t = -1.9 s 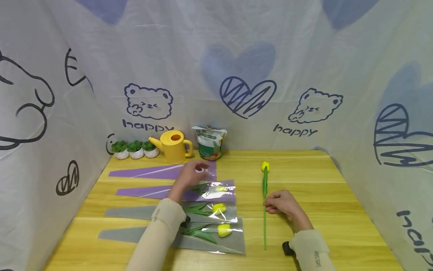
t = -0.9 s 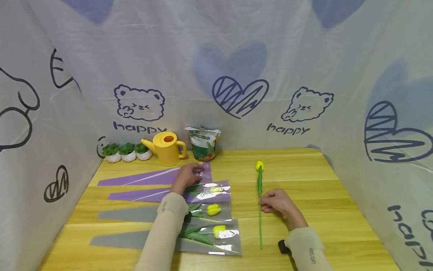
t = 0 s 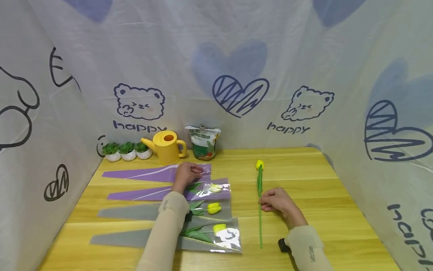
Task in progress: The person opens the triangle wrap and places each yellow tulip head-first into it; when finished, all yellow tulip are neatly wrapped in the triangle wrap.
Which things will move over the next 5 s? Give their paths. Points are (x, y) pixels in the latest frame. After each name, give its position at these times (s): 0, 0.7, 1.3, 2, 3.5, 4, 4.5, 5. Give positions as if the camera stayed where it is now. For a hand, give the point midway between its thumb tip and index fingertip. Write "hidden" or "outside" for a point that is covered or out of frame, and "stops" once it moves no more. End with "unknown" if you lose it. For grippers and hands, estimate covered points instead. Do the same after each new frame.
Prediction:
yellow tulip: (260, 197) (260, 197) (260, 197) (260, 197) (266, 172) (272, 164) (276, 161) (281, 159)
right hand: (256, 197) (256, 197) (256, 197) (256, 197) (260, 173) (262, 168) (264, 164) (268, 159)

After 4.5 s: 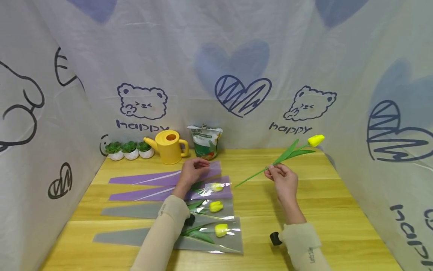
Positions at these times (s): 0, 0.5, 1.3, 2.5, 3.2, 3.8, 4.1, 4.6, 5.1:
yellow tulip: (278, 161) (283, 159) (266, 160) (248, 164) (239, 165) (243, 168) (243, 171) (238, 174) (238, 175)
purple triangle wrap: (170, 178) (170, 178) (171, 178) (174, 178) (179, 178) (178, 178) stops
left hand: (209, 164) (209, 165) (210, 166) (212, 168) (216, 168) (215, 169) stops
right hand: (265, 164) (269, 159) (254, 160) (239, 164) (232, 166) (235, 168) (236, 170) (236, 175) (253, 163)

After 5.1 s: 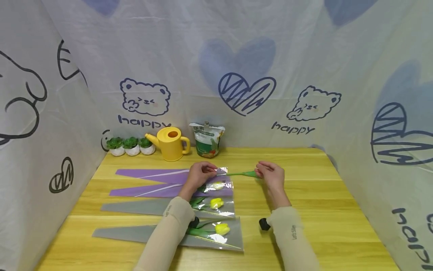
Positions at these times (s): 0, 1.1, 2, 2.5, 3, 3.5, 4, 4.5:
yellow tulip: (239, 174) (240, 176) (235, 172) (229, 172) (224, 172) (219, 173) (214, 174) (210, 175)
right hand: (254, 162) (261, 174) (259, 171) (253, 168) (247, 168) (243, 168) (238, 169) (234, 170)

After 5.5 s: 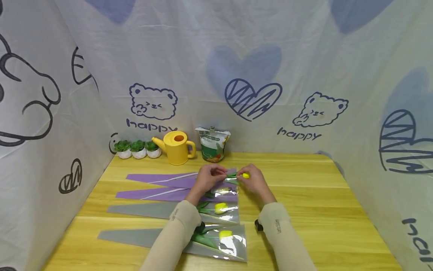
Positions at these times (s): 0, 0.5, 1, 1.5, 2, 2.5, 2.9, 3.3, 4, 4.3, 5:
yellow tulip: (210, 179) (210, 180) (210, 180) (206, 179) (201, 179) (199, 179) (200, 180) (201, 181) (199, 180) (195, 180) (192, 181)
right hand: (235, 175) (243, 174) (244, 175) (240, 171) (235, 172) (235, 173) (237, 173) (237, 173) (236, 171) (234, 173) (230, 174)

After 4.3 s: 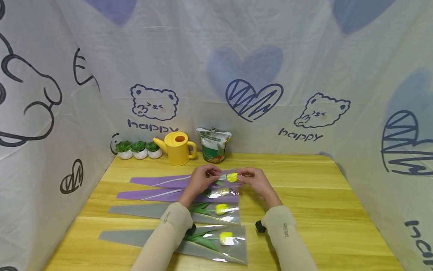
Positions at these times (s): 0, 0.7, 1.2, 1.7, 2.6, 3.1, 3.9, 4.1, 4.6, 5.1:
left hand: (219, 173) (221, 173) (219, 171) (218, 170) (208, 176) (203, 177) (204, 179) (203, 182) (202, 181) (185, 165)
right hand: (235, 173) (231, 175) (235, 174) (240, 170) (237, 176) (236, 177) (236, 178) (236, 178) (236, 178) (253, 165)

